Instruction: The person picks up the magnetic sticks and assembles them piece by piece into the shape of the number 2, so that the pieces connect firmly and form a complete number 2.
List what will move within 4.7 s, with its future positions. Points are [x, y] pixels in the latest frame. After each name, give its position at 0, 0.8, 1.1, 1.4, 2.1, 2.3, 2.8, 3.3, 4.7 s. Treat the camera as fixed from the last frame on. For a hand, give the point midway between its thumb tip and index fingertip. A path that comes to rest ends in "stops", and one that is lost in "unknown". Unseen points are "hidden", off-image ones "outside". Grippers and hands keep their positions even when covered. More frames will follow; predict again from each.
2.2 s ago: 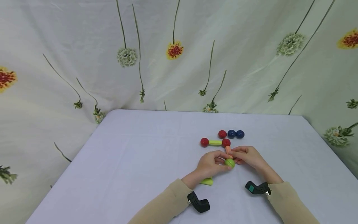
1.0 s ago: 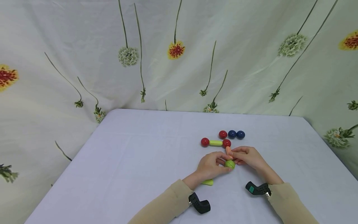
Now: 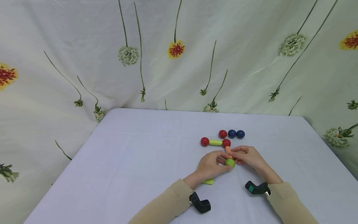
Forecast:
lime green magnetic stick: hidden hidden hidden hidden [204, 167] [204, 167] [204, 167] [205, 168] [213, 159]
left hand: [223, 162] [223, 162] [221, 157] [217, 152] [203, 145] [200, 148] [196, 159] [197, 163] [202, 156]

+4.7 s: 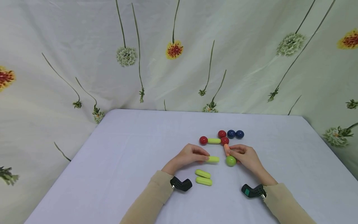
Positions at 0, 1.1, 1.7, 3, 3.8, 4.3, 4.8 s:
lime green magnetic stick: [212, 159] [217, 161] stops
left hand: [202, 157] [206, 159] [207, 159] [208, 159] [208, 157] [208, 154] [212, 137]
right hand: [222, 149] [222, 149] [222, 149] [221, 151] [223, 159] stops

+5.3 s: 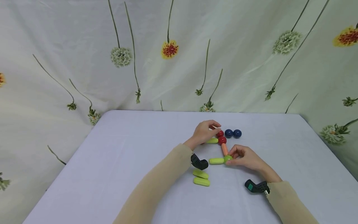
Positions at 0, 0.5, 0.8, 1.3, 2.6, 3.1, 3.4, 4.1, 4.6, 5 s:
green magnetic ball: [228, 160] [228, 160] [228, 160] [228, 160] [226, 156] [226, 154] stops
lime green magnetic stick: [216, 161] [216, 161] [216, 161] [216, 161] [215, 157] [214, 155] stops
red magnetic ball: [220, 134] [220, 134] [220, 134] [219, 133] [207, 141] [200, 148] [200, 150] [200, 154] stops
left hand: [213, 128] [214, 129] [214, 131] [213, 131] [199, 139] [193, 145] [194, 148] [194, 153] stops
right hand: [220, 159] [220, 159] [220, 159] [220, 159] [219, 154] [218, 152] stops

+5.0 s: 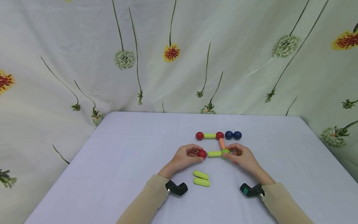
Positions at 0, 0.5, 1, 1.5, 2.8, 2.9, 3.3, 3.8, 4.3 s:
right hand: [217, 151] [217, 151] [220, 147] [217, 146] [191, 173] [191, 173] [193, 174] [194, 172] [197, 168]

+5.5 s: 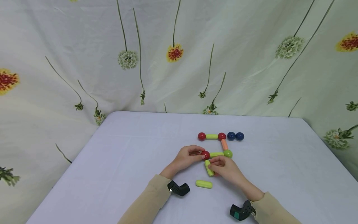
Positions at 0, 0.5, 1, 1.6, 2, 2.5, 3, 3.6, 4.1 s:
right hand: [202, 164] [202, 163] [202, 163] [202, 163] [201, 163] [201, 164] [200, 164] [214, 149] [230, 139]

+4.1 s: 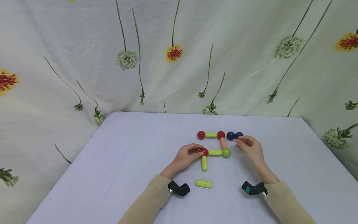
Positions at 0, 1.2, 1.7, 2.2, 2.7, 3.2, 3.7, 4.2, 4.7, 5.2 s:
blue magnetic ball: [239, 136] [239, 136] [239, 136] [240, 137] [239, 139] [240, 140] [240, 140] [242, 140] [240, 144] [234, 150]
right hand: [230, 139] [233, 135] [230, 137] [232, 138] [232, 138] [233, 137] [233, 138] [235, 137] [232, 141] [226, 147]

